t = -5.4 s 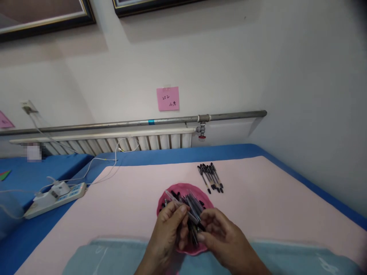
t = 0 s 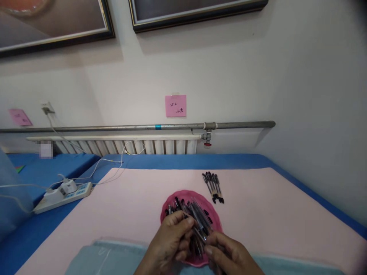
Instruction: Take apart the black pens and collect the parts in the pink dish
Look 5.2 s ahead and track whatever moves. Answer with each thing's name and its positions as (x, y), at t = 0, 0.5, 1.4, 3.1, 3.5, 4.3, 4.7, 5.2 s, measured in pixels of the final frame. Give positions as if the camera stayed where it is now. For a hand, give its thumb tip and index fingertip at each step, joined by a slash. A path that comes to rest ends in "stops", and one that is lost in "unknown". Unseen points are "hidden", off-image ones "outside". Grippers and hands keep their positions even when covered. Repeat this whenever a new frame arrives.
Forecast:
black pen: (203, 239) (215, 228) (227, 227) (212, 241) hidden hidden hidden hidden
black pen: hidden hidden hidden (223, 187) (223, 187) (225, 190) (201, 241) (204, 241)
left hand: (194, 214)/(191, 221) (191, 218)/(187, 217) (213, 231)/(217, 254) (159, 193)/(158, 200) (172, 201)/(173, 204) unknown
right hand: (204, 246)/(210, 254) (214, 226)/(217, 237) (224, 224)/(223, 231) (226, 270)/(224, 273) (222, 210)/(218, 209) (227, 195)/(222, 196) (213, 258)/(210, 258) (211, 249)/(209, 251)

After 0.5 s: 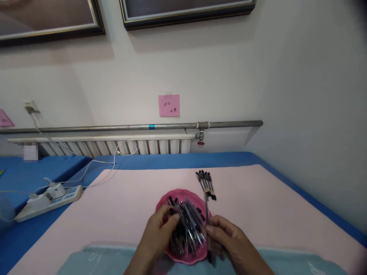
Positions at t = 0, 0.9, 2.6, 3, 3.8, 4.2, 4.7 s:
black pen: (208, 225) (219, 223) (205, 238) hidden hidden hidden hidden
black pen: hidden hidden (215, 185) (215, 185) (217, 188) (194, 239) (197, 238)
left hand: (184, 217)/(181, 216) (206, 228)/(209, 250) (152, 193)/(152, 200) (166, 201)/(167, 204) unknown
right hand: (206, 223)/(209, 234) (216, 220)/(215, 228) (218, 266)/(216, 268) (214, 207)/(211, 206) (220, 192)/(215, 193) (206, 254)/(202, 255) (204, 246)/(201, 248)

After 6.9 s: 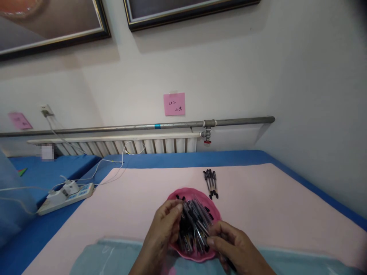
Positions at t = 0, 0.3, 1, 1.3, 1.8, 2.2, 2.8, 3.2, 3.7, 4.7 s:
black pen: (211, 239) (205, 241) (218, 216) (220, 218) (224, 217) (223, 217) (237, 211) (213, 218) (201, 245) hidden
left hand: (183, 202)/(182, 203) (187, 205)/(183, 214) (217, 240)/(216, 246) (220, 237)/(215, 250) (215, 228)/(213, 246) (211, 225)/(215, 246) (204, 219)/(205, 238) (186, 209)/(184, 203) (179, 200)/(177, 211) (176, 199)/(177, 202)
right hand: (209, 235)/(214, 242) (205, 241)/(208, 249) (213, 220)/(218, 230) (216, 220)/(221, 230) (221, 217)/(223, 225) (220, 217)/(222, 225) (229, 212)/(232, 221) (216, 227)/(217, 234) (213, 261)/(213, 264) (215, 185)/(217, 182)

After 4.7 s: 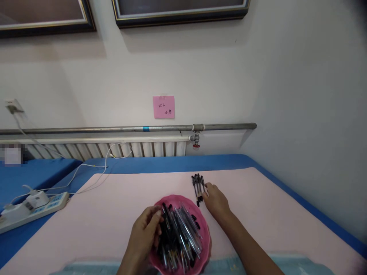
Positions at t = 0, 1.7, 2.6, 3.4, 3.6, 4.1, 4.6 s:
black pen: (204, 186) (191, 253) (188, 258) (189, 259) (199, 248) (191, 250) (204, 244)
right hand: (202, 190)/(203, 186) (198, 252)/(197, 259) (188, 250)/(188, 267) (189, 260)/(194, 261) (197, 247)/(201, 256) (190, 249)/(194, 260) (199, 233)/(200, 240)

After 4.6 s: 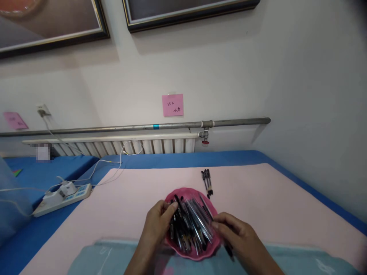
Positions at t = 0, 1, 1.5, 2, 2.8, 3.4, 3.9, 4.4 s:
black pen: (217, 228) (220, 217) (220, 217) (221, 218) (199, 240) hidden hidden hidden
left hand: (177, 202)/(170, 214) (217, 238)/(214, 249) (216, 230)/(216, 250) (211, 228)/(218, 253) (187, 207)/(184, 214) (173, 198)/(174, 200) (174, 201)/(174, 200) (175, 198)/(178, 199)
right hand: (211, 220)/(212, 227) (214, 219)/(219, 227) (215, 218)/(216, 223) (219, 218)/(219, 224) (208, 263)/(211, 266) (211, 211)/(206, 207) (208, 181)/(209, 180) (215, 193)/(207, 193)

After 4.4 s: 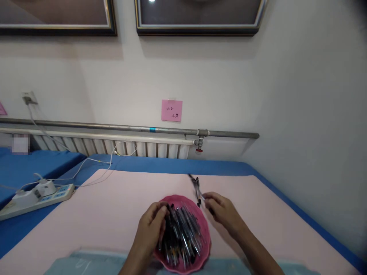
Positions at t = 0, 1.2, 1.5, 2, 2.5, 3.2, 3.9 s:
black pen: (200, 192) hidden hidden hidden hidden (188, 225) (192, 235)

